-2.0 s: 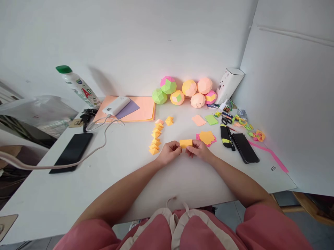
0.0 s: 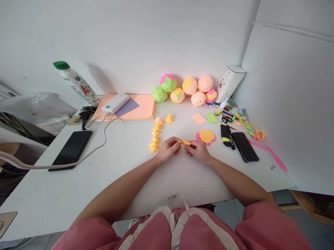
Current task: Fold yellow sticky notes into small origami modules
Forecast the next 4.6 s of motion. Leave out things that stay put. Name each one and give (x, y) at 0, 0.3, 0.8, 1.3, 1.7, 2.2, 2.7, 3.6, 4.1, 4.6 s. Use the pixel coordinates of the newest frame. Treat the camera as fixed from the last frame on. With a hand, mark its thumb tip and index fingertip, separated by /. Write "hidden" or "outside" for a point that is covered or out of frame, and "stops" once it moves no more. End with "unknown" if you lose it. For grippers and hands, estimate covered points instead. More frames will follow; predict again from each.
right hand: (185, 146)/(184, 147) (186, 147)/(184, 147) (186, 148)/(184, 147) (186, 149)/(188, 133) (185, 149)/(184, 149) (187, 145)/(187, 145) (187, 144)/(187, 139) (186, 142)/(188, 147) stops

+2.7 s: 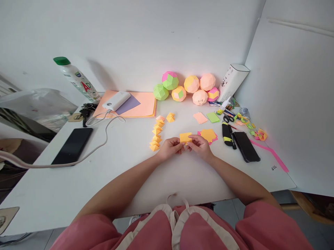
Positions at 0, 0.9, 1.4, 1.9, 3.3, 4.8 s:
right hand: (188, 143)/(188, 138) (187, 141)/(189, 146) (187, 142)/(189, 147) (188, 141)/(189, 148) (188, 146)/(188, 145) (190, 141)/(191, 145)

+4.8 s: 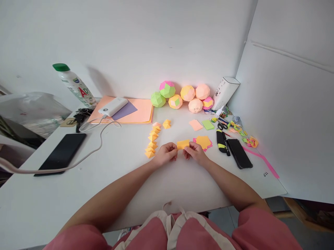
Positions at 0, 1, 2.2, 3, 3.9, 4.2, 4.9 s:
yellow sticky note: (183, 144) (182, 148) (183, 146) (181, 150) (178, 150) (179, 148) (180, 147)
right hand: (185, 148)/(186, 151) (184, 152)/(184, 155) (186, 146)/(186, 148) (184, 148)/(184, 152) (181, 159)/(180, 151) (181, 156)/(179, 150) (183, 151)/(183, 151)

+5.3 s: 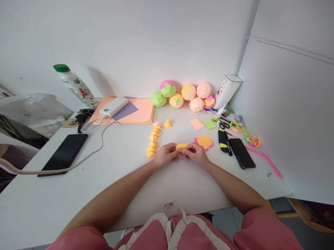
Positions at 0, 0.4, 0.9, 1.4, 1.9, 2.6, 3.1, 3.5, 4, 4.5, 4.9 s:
yellow sticky note: (182, 147) (182, 147) (182, 147) (182, 147) (182, 147) (182, 148) (181, 148) (181, 148) (180, 147) (187, 142) (182, 145)
left hand: (182, 150)/(181, 151) (183, 150)/(180, 151) (182, 149)/(180, 149) (183, 150)/(181, 151) (183, 150)/(181, 152) (182, 153)/(180, 153) (181, 151)/(179, 154) (179, 153)/(180, 153) (179, 151)/(179, 152) (179, 150)/(177, 151) (180, 147)/(172, 147)

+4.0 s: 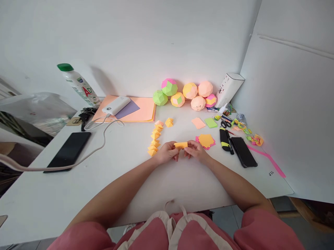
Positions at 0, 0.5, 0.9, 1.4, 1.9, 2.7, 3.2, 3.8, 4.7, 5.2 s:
yellow sticky note: (181, 145) (189, 141) (183, 144) (183, 142) (184, 148) stops
left hand: (180, 149)/(180, 150) (180, 148)/(179, 149) (181, 146)/(173, 145) (180, 146)/(182, 142) (183, 150)/(179, 149) (182, 151)/(185, 144) (183, 150)/(186, 148) (183, 150)/(186, 151) (183, 151)/(183, 155) (182, 148)/(181, 150)
right hand: (185, 149)/(184, 147) (189, 144)/(190, 147) (187, 148)/(190, 150) (188, 148)/(187, 139) (186, 147)/(186, 150) (185, 150)/(185, 151) (186, 149)/(186, 146) (186, 149)/(187, 148) stops

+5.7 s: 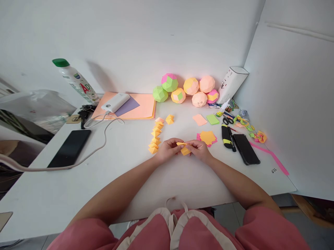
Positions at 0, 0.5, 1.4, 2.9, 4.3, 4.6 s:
left hand: (184, 146)/(183, 143) (184, 146)/(182, 145) (184, 146)/(181, 147) (181, 144)/(180, 144) (180, 141)/(181, 145) (181, 141)/(181, 139)

